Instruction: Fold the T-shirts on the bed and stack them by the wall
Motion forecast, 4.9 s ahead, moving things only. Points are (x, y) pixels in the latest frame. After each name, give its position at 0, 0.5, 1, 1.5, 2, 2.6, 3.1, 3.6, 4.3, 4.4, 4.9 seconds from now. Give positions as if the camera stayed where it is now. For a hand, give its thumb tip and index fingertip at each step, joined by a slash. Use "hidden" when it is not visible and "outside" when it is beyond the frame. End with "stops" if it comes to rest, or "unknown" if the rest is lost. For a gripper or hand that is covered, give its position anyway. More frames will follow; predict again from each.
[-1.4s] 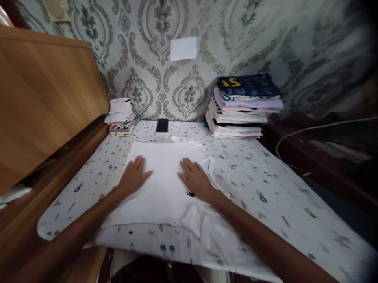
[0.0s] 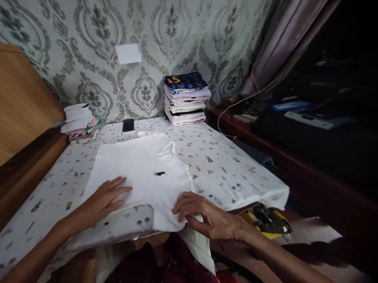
white T-shirt with black logo: (137, 169) (137, 166) (134, 171) (136, 166) (137, 174) (137, 172) (135, 174) (134, 176) (134, 178) stops
left hand: (123, 200)/(132, 188) (163, 190)/(170, 177) (163, 189)/(168, 178) (158, 189)/(165, 176) (117, 155)/(118, 149) (107, 142)/(107, 143) (103, 158)/(105, 160) (101, 159)/(104, 161) (98, 149)/(100, 150) (102, 151)/(102, 153) (115, 154)/(113, 146)
right hand: (186, 218)/(178, 226) (186, 177)/(190, 175) (177, 202)/(179, 203) (187, 198)/(196, 209) (157, 145)/(156, 144) (153, 121)/(154, 125) (162, 150)/(160, 152) (166, 156)/(163, 160) (159, 143)/(157, 145) (155, 143)/(154, 141) (152, 150)/(153, 141)

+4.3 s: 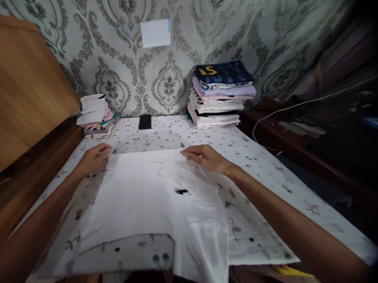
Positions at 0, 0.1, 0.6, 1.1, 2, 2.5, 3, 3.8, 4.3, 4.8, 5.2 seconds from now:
white T-shirt with black logo: (149, 194) (149, 194) (151, 192) (151, 194) (156, 196) (153, 179) (156, 178) (154, 177) (153, 177) (149, 178) (149, 177)
left hand: (111, 152)/(112, 152) (115, 154)/(115, 154) (129, 159)/(127, 149) (130, 167)/(126, 155) (92, 236)/(101, 225) (107, 186)/(104, 187) (106, 185)/(104, 178) (130, 192)/(133, 176) (140, 199)/(141, 179) (112, 184)/(112, 166) (124, 169)/(120, 155)
right hand: (184, 156)/(179, 155) (177, 152)/(175, 148) (171, 160)/(173, 147) (183, 160)/(188, 148) (230, 268)/(215, 264) (198, 164)/(199, 169) (215, 187)/(212, 178) (180, 177)/(174, 167) (172, 178)/(171, 162) (171, 177)/(170, 164) (156, 183)/(157, 166)

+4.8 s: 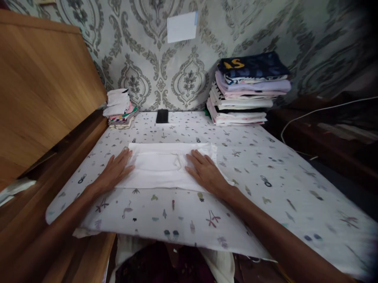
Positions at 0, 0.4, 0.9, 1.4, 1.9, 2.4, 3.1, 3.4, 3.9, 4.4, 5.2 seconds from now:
white T-shirt with black logo: (165, 166) (165, 165) (169, 166) (170, 164) (187, 164) (189, 167) (188, 166) (183, 164) stops
left hand: (133, 166)/(133, 151) (143, 155)/(139, 144) (131, 144)/(131, 143) (133, 143)/(131, 139) (165, 132)/(162, 132) (172, 144)/(172, 143) (174, 141)/(173, 144) (169, 136)/(169, 138) (159, 142)/(161, 141) (152, 169)/(145, 171) (148, 166)/(145, 163)
right hand: (186, 167)/(186, 155) (171, 171)/(172, 156) (140, 188)/(141, 180) (126, 180)/(123, 177) (166, 179)/(167, 177) (173, 176)/(178, 179) (176, 180)/(181, 181) (186, 171)/(183, 166) (158, 159)/(165, 146) (156, 150)/(157, 143) (152, 147)/(155, 138)

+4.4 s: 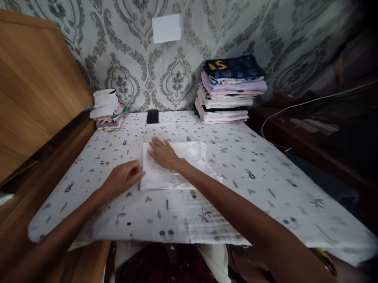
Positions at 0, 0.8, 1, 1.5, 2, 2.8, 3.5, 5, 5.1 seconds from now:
white T-shirt with black logo: (174, 166) (176, 165) (177, 165) (186, 164) (193, 162) (197, 164) (195, 165) (194, 166) (198, 167)
left hand: (144, 171)/(138, 173) (140, 168)/(137, 165) (149, 158)/(142, 158) (180, 145)/(174, 140) (208, 153)/(202, 146) (206, 156)/(202, 147) (182, 188)/(183, 191) (178, 192)/(175, 196) (178, 191)/(176, 196)
right hand: (148, 151)/(149, 145) (143, 149)/(146, 139) (152, 151)/(154, 144) (190, 138)/(173, 136) (216, 143)/(198, 144) (224, 139)/(213, 135) (192, 163)/(190, 154) (176, 153)/(175, 144) unknown

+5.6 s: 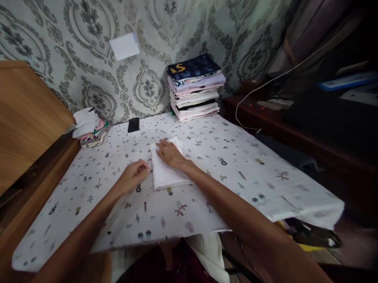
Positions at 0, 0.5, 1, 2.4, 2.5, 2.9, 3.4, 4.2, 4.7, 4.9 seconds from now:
white T-shirt with black logo: (169, 164) (172, 165) (172, 166) (188, 117) (194, 128) (207, 115) (207, 123) (207, 121) (205, 123) (205, 123)
left hand: (150, 169)/(149, 172) (155, 143)/(153, 144) (151, 145)/(149, 141) (170, 118)/(164, 115) (177, 125)/(172, 122) (190, 116)/(186, 111) (193, 123)/(195, 121) (160, 135)/(161, 131) (94, 128)/(90, 126) (92, 129)/(85, 127)
right hand: (157, 150)/(156, 144) (166, 154)/(168, 144) (169, 149)/(169, 143) (210, 107)/(210, 101) (215, 118)/(216, 113) (228, 114)/(229, 108) (225, 111)/(224, 113) (196, 132)/(195, 126) (165, 164)/(155, 155) unknown

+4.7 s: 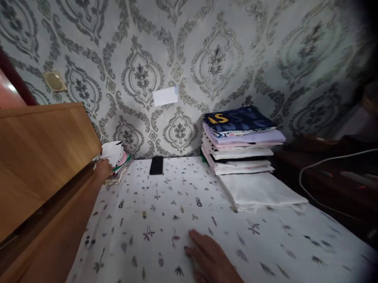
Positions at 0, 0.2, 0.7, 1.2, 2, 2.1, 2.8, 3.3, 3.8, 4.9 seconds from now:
white T-shirt with orange logo: (110, 153) (112, 153) (159, 245) (155, 279) (166, 282) outside (181, 271) (180, 266) (175, 280) outside
left hand: (115, 167)/(111, 166) (113, 166)/(106, 164) (135, 262)/(136, 264) outside outside outside outside/(104, 281) outside outside unknown

